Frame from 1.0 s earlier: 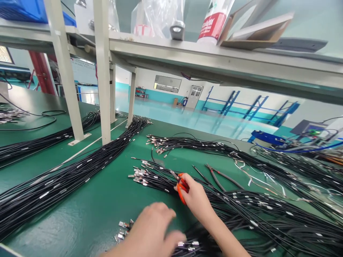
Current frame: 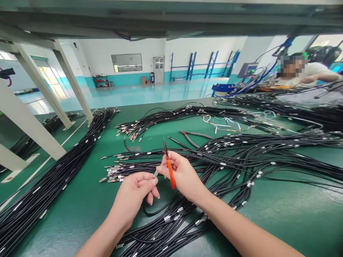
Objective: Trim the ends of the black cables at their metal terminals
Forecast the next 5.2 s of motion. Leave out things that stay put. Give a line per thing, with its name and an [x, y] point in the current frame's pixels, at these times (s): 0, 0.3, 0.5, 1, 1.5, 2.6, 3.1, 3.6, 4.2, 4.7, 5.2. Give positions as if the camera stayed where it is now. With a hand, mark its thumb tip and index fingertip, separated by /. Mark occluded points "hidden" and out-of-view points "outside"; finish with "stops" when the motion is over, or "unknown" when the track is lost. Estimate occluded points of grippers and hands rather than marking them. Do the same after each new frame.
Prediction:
left hand: [158, 177]/[159, 183] [157, 179]/[158, 180] [157, 181]/[154, 176] [154, 179]/[154, 178] [157, 180]/[158, 188] [155, 177]/[155, 184] [154, 178]/[155, 184] [155, 177]/[155, 182] [154, 177]/[155, 174] [153, 178]/[155, 178] [154, 179]/[154, 177]

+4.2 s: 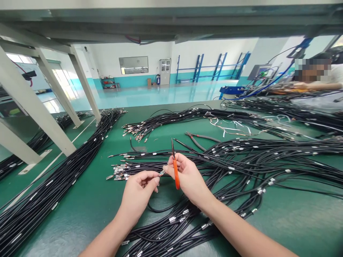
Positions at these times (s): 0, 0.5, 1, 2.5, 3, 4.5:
orange-handled scissors: [175, 168] [174, 169] [175, 169] [163, 174] [161, 169] [168, 162]
black cable with metal terminal: [155, 211] [156, 212] [155, 212] [144, 232] hidden hidden
left hand: [160, 177]/[162, 174] [159, 178]/[161, 178] [160, 179]/[160, 177] [130, 241]/[129, 245] [125, 215]/[133, 222] [143, 176]/[149, 169]
right hand: [163, 166]/[171, 165] [161, 167]/[170, 166] [161, 168]/[170, 166] [165, 177]/[160, 176] [167, 171]/[160, 170] [166, 166]/[167, 163]

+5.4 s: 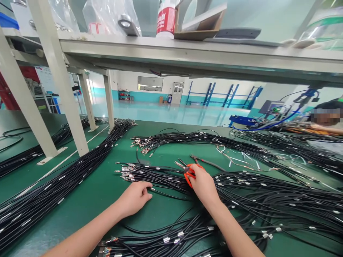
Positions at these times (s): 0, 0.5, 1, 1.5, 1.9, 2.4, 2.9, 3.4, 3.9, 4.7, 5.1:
orange-handled scissors: [188, 173] [198, 170] [200, 178] [187, 186] [180, 188] [180, 188] [181, 187] [181, 188] [179, 188] [179, 188] [162, 212]
black cable with metal terminal: [173, 197] [171, 197] [172, 198] [154, 234] [157, 246] [155, 248] [155, 248] [155, 248] [154, 248] [154, 248] [137, 241]
left hand: [152, 194]/[155, 189] [152, 172]/[154, 177] [151, 166]/[153, 169] [175, 196]/[173, 195] [171, 194]/[167, 203] [168, 194]/[168, 188] [167, 193]/[166, 192] [168, 195]/[167, 194] [166, 194]/[166, 196] [167, 193]/[166, 194] [138, 195]/[132, 182]
right hand: [191, 175]/[188, 172] [196, 169]/[195, 167] [184, 173]/[191, 177] [174, 178]/[181, 181] [169, 184]/[177, 186] [168, 184]/[175, 185] [168, 183]/[175, 185] [167, 183]/[176, 184] [167, 184]/[175, 186] [168, 181]/[175, 184] [161, 218]/[161, 213]

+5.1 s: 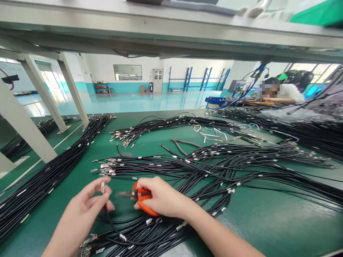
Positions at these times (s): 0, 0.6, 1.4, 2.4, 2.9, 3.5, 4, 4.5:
orange-handled scissors: [140, 198] [135, 206] [151, 176] [154, 173] [154, 173] [152, 175] [154, 172] [152, 172]
black cable with metal terminal: [117, 232] [130, 248] hidden hidden hidden hidden hidden hidden
black cable with metal terminal: hidden hidden [135, 176] [137, 209] [137, 208] [137, 212] [137, 208] [134, 196]
left hand: [113, 189]/[109, 177] [113, 235]/[117, 224] [114, 160]/[118, 161] [143, 181]/[144, 183] [144, 183]/[145, 180] [143, 184]/[144, 184] [141, 183]/[144, 180] [136, 179]/[139, 178]
right hand: [140, 203]/[139, 199] [131, 214]/[132, 208] [145, 176]/[150, 176] [145, 172]/[152, 172] [145, 172]/[152, 172] [146, 176]/[150, 175] [141, 172]/[149, 173] [140, 175]/[147, 173]

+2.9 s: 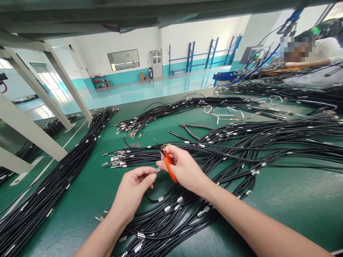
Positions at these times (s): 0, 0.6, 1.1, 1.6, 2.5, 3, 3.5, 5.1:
black cable with metal terminal: [154, 201] [155, 204] [154, 201] [149, 189] [151, 191] [154, 199] [154, 200] [146, 210]
left hand: [158, 174]/[159, 170] [157, 175]/[158, 175] [155, 174]/[157, 171] [148, 171]/[152, 169] [151, 171]/[155, 173] [153, 174]/[156, 180] [154, 173]/[158, 174] [119, 195]/[120, 187]

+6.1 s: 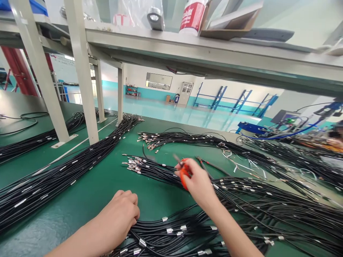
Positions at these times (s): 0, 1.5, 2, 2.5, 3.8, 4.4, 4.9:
orange-handled scissors: [183, 171] hidden hidden [177, 185] [179, 186] [175, 188] [178, 186]

